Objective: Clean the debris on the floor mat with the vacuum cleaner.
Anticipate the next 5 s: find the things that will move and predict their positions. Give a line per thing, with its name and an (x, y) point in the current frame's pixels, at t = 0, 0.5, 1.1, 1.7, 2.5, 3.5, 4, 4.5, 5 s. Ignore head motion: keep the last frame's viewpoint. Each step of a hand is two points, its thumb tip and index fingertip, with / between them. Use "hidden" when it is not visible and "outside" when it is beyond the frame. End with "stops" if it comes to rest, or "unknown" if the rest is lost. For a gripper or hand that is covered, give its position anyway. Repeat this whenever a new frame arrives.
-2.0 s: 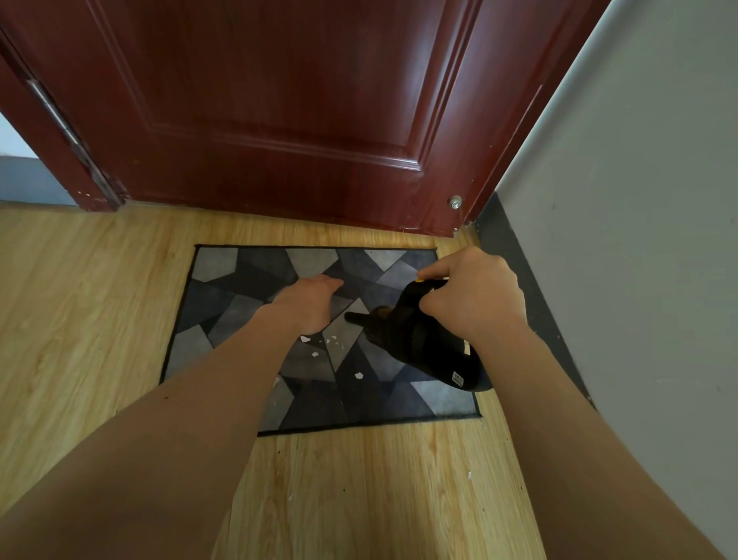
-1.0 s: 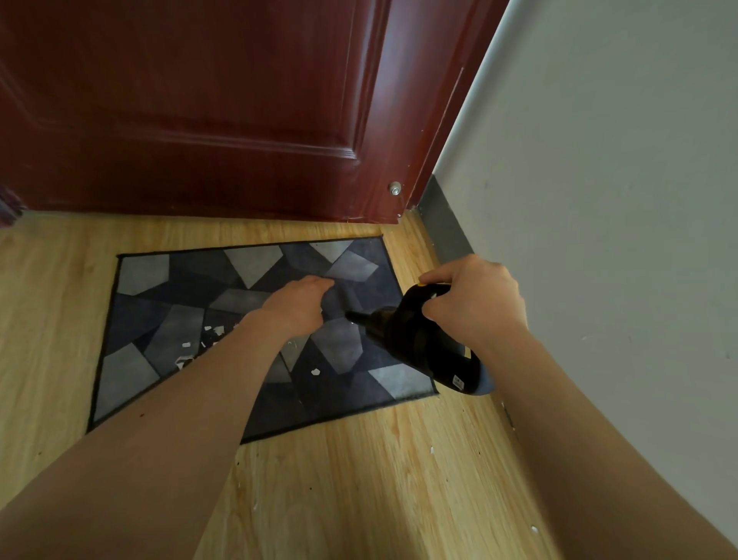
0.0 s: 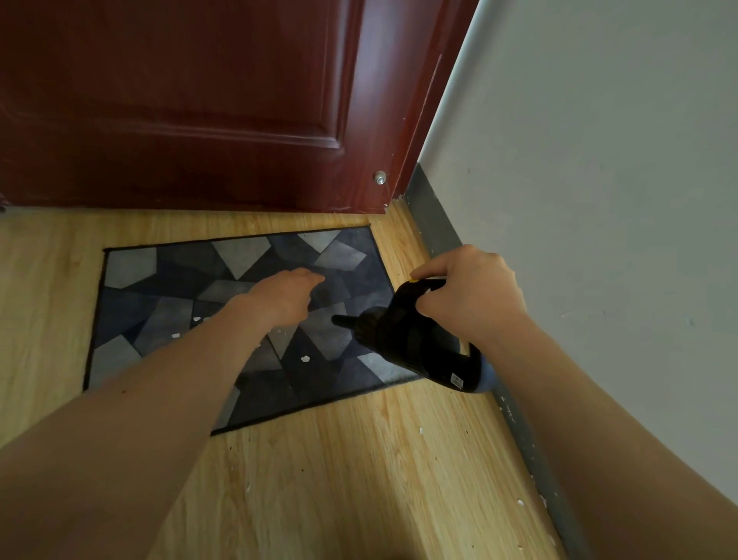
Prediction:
black handheld vacuum cleaner: (413, 339) (386, 355) (397, 395) (394, 406) (344, 374) (302, 358) (295, 346) (295, 338) (294, 329)
black crevice nozzle: (344, 321) (323, 320) (328, 363) (315, 381) (276, 346) (231, 334) (230, 317) (231, 314) (235, 312)
left hand: (303, 303)/(322, 270) (296, 327)/(309, 284) (310, 351)/(321, 312) (272, 333)/(286, 296) (232, 334)/(247, 292) (210, 331)/(227, 287) (209, 328)/(223, 288) (208, 327)/(221, 284) (208, 324)/(217, 281)
right hand: (427, 294)/(405, 272) (406, 329)/(378, 308) (414, 368)/(384, 336) (412, 376)/(378, 345) (360, 348)/(333, 328) (320, 336)/(294, 307) (314, 320)/(291, 289) (308, 307)/(286, 286) (304, 288)/(282, 271)

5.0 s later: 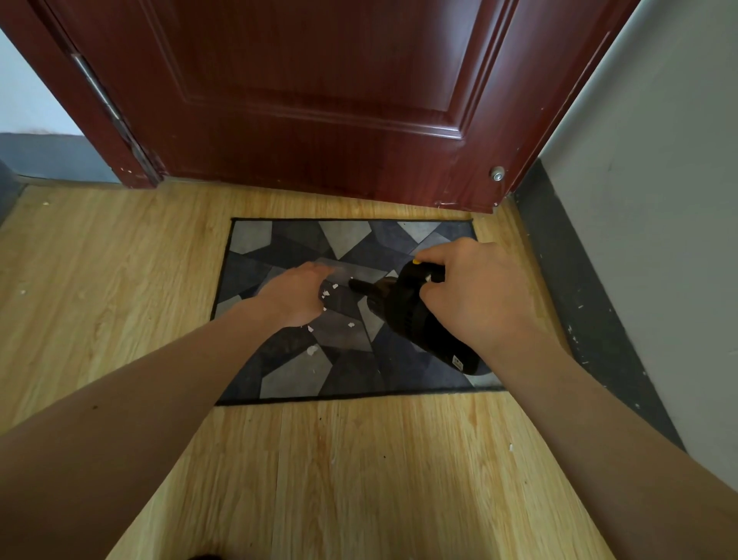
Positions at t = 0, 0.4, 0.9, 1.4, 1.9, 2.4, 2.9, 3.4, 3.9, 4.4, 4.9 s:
black handheld vacuum cleaner: (415, 314) (408, 320) (395, 315) (376, 320) (357, 319) (388, 315) (413, 315) (481, 331) (529, 328) (511, 346) (481, 359)
black crevice nozzle: (361, 288) (352, 292) (337, 286) (313, 294) (293, 294) (328, 289) (354, 286) (419, 294) (474, 284) (447, 306) (412, 323)
left hand: (321, 297)/(332, 257) (309, 293)/(319, 256) (294, 291)/(303, 253) (290, 292)/(296, 253) (285, 295)/(290, 256) (290, 294)/(301, 267) (299, 295)/(311, 260) (353, 292)/(366, 255) (382, 305)/(401, 271) (375, 298)/(389, 265) (349, 300)/(362, 262)
right hand: (433, 273)/(410, 254) (428, 291)/(406, 282) (414, 286)/(390, 265) (393, 291)/(371, 269) (371, 289)/(352, 275) (405, 287)/(380, 270) (434, 288)/(412, 257) (514, 310)/(485, 284) (566, 310)/(534, 291) (543, 321)/(514, 290) (505, 328)/(477, 305)

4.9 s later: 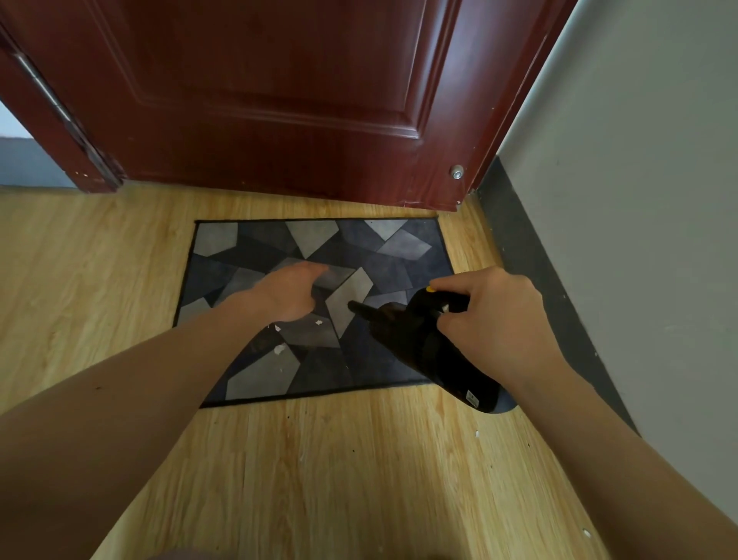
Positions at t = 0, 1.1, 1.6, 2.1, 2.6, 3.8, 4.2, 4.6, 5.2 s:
black handheld vacuum cleaner: (429, 342) (376, 345) (334, 332) (304, 322) (291, 327) (308, 338) (323, 332) (333, 349) (358, 364)
black crevice nozzle: (362, 311) (307, 320) (266, 305) (236, 302) (216, 309) (234, 323) (253, 315) (257, 328) (274, 340)
left hand: (311, 296)/(324, 258) (263, 301)/(273, 264) (242, 303)/(253, 262) (225, 301)/(235, 260) (220, 303)/(226, 273) (225, 302)/(237, 265) (232, 301)/(247, 264) (229, 328)/(249, 286) (265, 320)/(279, 284)
right hand: (450, 311)/(424, 291) (392, 310)/(366, 294) (351, 299)/(327, 282) (319, 293)/(298, 280) (302, 293)/(279, 264) (316, 304)/(292, 272) (335, 300)/(309, 273) (349, 315)/(321, 285) (375, 332)/(341, 308)

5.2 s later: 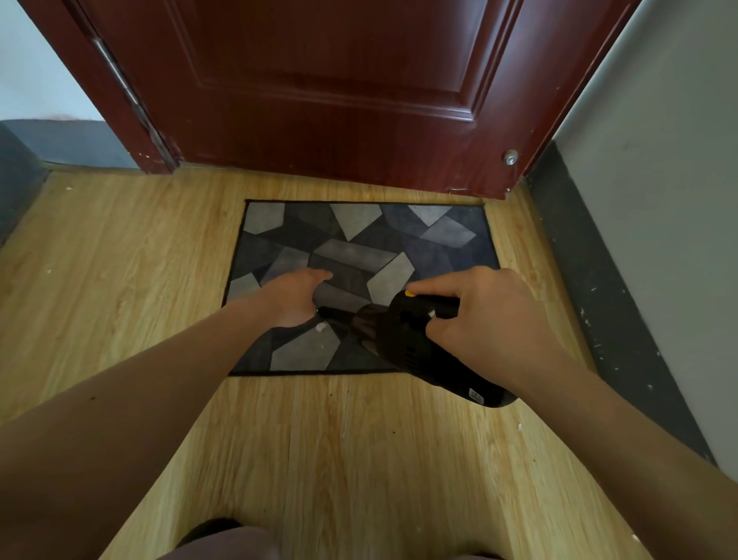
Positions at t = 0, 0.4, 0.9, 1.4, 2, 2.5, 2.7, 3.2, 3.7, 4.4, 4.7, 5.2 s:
black handheld vacuum cleaner: (417, 344) (427, 345) (485, 351) (435, 355) (437, 356) (442, 379) (476, 372) (537, 419) (560, 429) (556, 375) (533, 337) (455, 322)
black crevice nozzle: (336, 315) (343, 316) (399, 316) (352, 326) (351, 333) (343, 359) (376, 344) (428, 355) (452, 363) (482, 307) (480, 281) (397, 275)
left hand: (316, 299)/(329, 265) (319, 299)/(332, 266) (342, 298)/(360, 266) (327, 298)/(339, 264) (298, 318)/(309, 281) (318, 309)/(330, 274) (337, 309)/(346, 275) (394, 305)/(413, 277) (412, 315)/(434, 285) (413, 305)/(438, 278) (430, 285)/(452, 256) (345, 278)/(354, 240)
right hand: (436, 313)/(402, 287) (448, 314)/(419, 287) (506, 319)/(477, 293) (452, 324)/(423, 294) (452, 324)/(421, 294) (456, 345)/(418, 318) (492, 341)/(458, 311) (569, 408)/(532, 363) (586, 419)/(550, 373) (591, 366)/(569, 319) (565, 331)/(543, 295) (480, 305)/(461, 276)

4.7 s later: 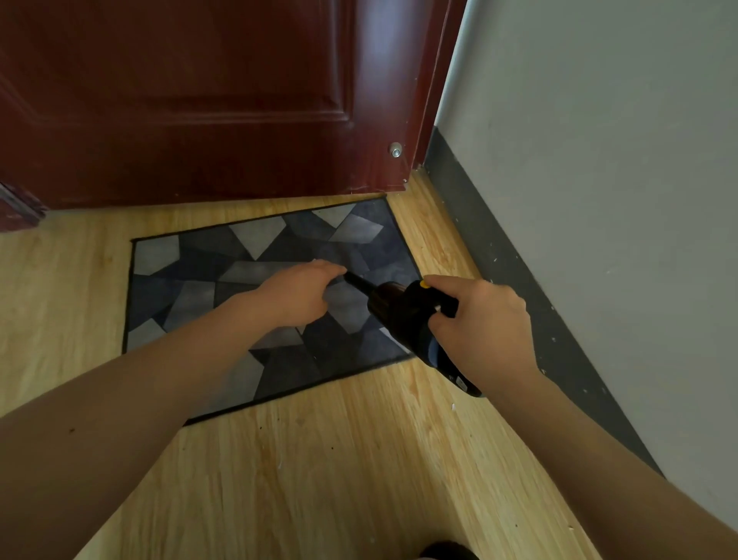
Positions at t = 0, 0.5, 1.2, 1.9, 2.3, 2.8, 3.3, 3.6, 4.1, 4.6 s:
black handheld vacuum cleaner: (417, 327) (337, 331) (281, 343) (379, 357) (418, 378) (437, 369) (394, 348) (363, 341) (311, 322) (230, 281)
black crevice nozzle: (359, 283) (268, 296) (191, 320) (280, 339) (313, 357) (334, 340) (315, 310) (272, 294) (190, 267) (74, 232)
left hand: (327, 294)/(345, 259) (240, 305)/(244, 263) (195, 324)/(201, 285) (272, 326)/(280, 291) (299, 327)/(309, 296) (303, 324)/(314, 293) (298, 329)/(306, 292) (275, 311)/(284, 278) (232, 302)/(237, 271) (156, 268)/(155, 235)
right hand: (443, 315)/(420, 284) (357, 309)/(335, 283) (297, 315)/(267, 289) (397, 326)/(360, 311) (435, 348)/(393, 325) (454, 339)/(418, 308) (417, 331)/(391, 297) (388, 324)/(371, 288) (338, 310)/(322, 266) (256, 275)/(232, 230)

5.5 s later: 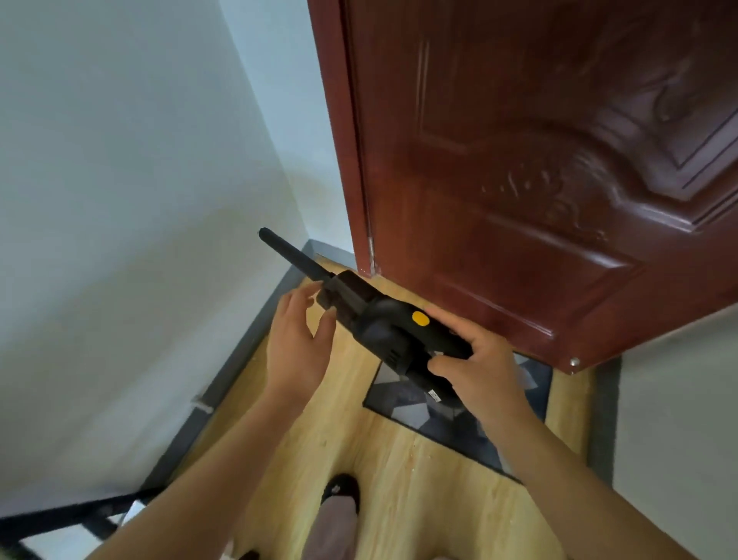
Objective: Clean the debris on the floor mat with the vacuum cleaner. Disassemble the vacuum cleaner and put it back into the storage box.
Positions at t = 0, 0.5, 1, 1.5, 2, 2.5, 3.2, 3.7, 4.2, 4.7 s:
black handheld vacuum cleaner: (398, 338) (196, 427) hidden hidden hidden hidden hidden hidden hidden hidden
black crevice nozzle: (293, 255) outside hidden hidden hidden hidden hidden hidden hidden hidden
left hand: (333, 307)/(325, 283) (75, 399)/(34, 337) unknown
right hand: (433, 367)/(418, 315) (276, 468)/(208, 381) unknown

